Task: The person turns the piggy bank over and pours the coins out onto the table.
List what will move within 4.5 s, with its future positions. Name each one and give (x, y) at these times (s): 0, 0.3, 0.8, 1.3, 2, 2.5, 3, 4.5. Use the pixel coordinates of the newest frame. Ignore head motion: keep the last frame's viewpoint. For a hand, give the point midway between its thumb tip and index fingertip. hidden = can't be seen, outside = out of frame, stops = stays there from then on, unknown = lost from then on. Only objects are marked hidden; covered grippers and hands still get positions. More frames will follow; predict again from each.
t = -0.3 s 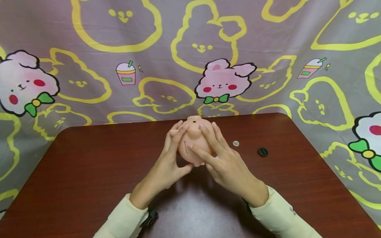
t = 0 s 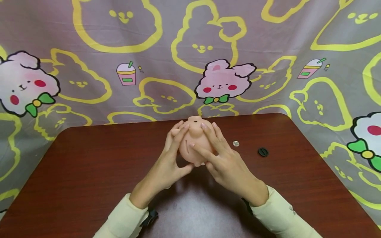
pink piggy bank: (196, 141) (199, 141) (204, 139) (204, 140) (199, 139) (203, 141) (204, 143) (206, 140)
left hand: (192, 147) (196, 147) (199, 140) (200, 142) (197, 145) (196, 141) (198, 142) (202, 154)
right hand: (200, 152) (203, 149) (216, 136) (209, 141) (203, 151) (209, 137) (213, 136) (210, 153)

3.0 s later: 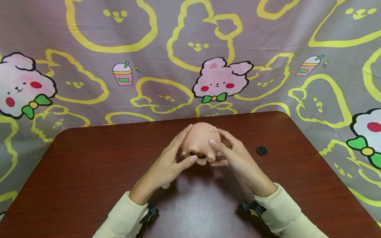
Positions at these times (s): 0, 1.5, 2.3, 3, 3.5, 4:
left hand: (195, 141) (199, 153) stops
right hand: (211, 135) (206, 152) (207, 150) (211, 145) (209, 147) (208, 147)

